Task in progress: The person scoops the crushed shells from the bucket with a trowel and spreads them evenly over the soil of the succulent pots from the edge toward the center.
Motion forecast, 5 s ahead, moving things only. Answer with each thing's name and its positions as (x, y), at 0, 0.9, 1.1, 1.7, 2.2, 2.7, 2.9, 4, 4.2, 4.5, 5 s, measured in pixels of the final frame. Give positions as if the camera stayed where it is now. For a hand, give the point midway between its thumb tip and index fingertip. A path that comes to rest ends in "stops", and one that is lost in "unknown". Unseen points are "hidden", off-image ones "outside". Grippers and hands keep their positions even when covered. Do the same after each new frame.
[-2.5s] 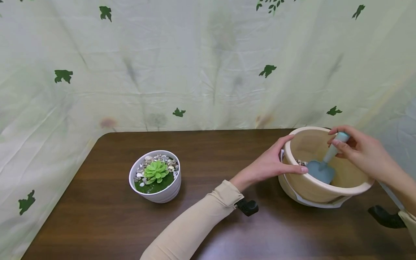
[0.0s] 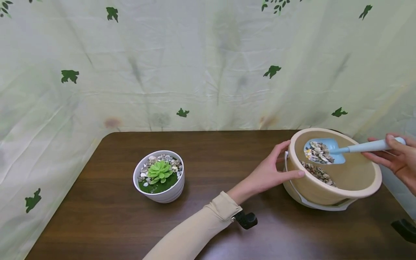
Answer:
light blue trowel: (346, 149) (323, 144) (314, 144) (285, 147) (264, 150) (245, 154) (236, 154) (210, 148) (205, 146) (202, 145) (200, 145)
left hand: (290, 155) (265, 183) (254, 188) (222, 201) (187, 212) (145, 209) (133, 197) (143, 171) stops
right hand: (380, 136) (358, 136) (350, 137) (322, 139) (296, 141) (275, 142) (263, 142) (232, 138) (227, 137) (222, 136) (219, 136)

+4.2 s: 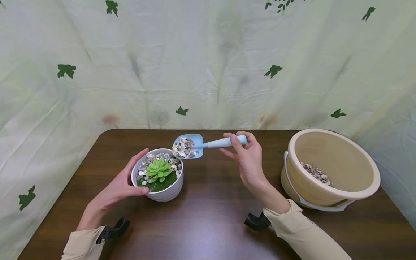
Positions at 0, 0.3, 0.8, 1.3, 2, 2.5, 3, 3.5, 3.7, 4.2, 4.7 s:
right hand: (228, 136) (222, 136) (220, 135) (219, 135) (218, 136) (218, 136) (221, 137) (224, 138) stops

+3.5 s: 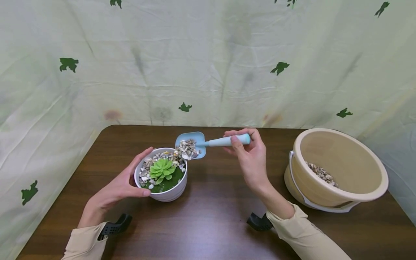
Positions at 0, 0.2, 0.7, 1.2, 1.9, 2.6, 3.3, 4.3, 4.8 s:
right hand: (228, 136) (229, 137) (228, 138) (228, 139) (230, 140) (228, 142) (222, 143) stops

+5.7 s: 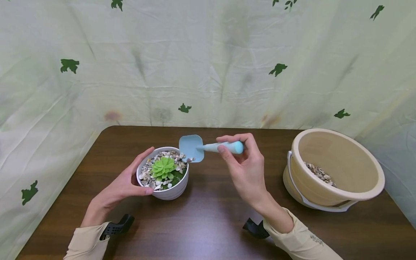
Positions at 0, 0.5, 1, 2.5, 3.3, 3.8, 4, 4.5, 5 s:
light blue trowel: (205, 148) (205, 149) (204, 148) (210, 141) (270, 139) (313, 133) (329, 132) (353, 139) (333, 146)
left hand: (148, 168) (148, 168) (148, 167) (148, 168) (132, 197) (166, 223) (192, 223) (243, 193) (274, 169)
right hand: (218, 146) (216, 148) (215, 149) (232, 139) (302, 131) (353, 124) (372, 122) (386, 121) (346, 128)

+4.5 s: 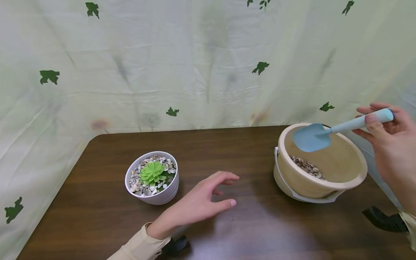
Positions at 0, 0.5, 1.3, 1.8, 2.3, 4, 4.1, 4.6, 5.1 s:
light blue trowel: (333, 130) (317, 138) (320, 159) (309, 153) (312, 149) (319, 140) (314, 140) (289, 140) (264, 140)
left hand: (232, 191) (261, 164) (288, 152) (287, 152) (286, 151) (264, 165) (261, 168) (242, 190) (205, 209)
right hand: (362, 111) (327, 120) (313, 138) (305, 134) (320, 131) (353, 133) (349, 132) (323, 130) (295, 130)

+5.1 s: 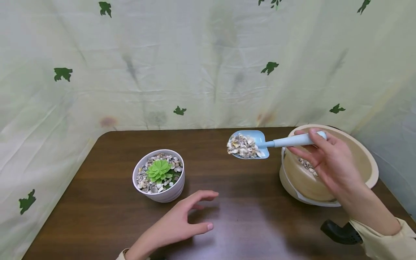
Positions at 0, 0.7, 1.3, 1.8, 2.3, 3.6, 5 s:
light blue trowel: (271, 144) (233, 153) (216, 157) (210, 155) (206, 152) stops
left hand: (209, 209) (135, 206) (140, 172) (145, 169) stops
right hand: (303, 135) (260, 139) (240, 144) (233, 144) (227, 141) (230, 141) (226, 142)

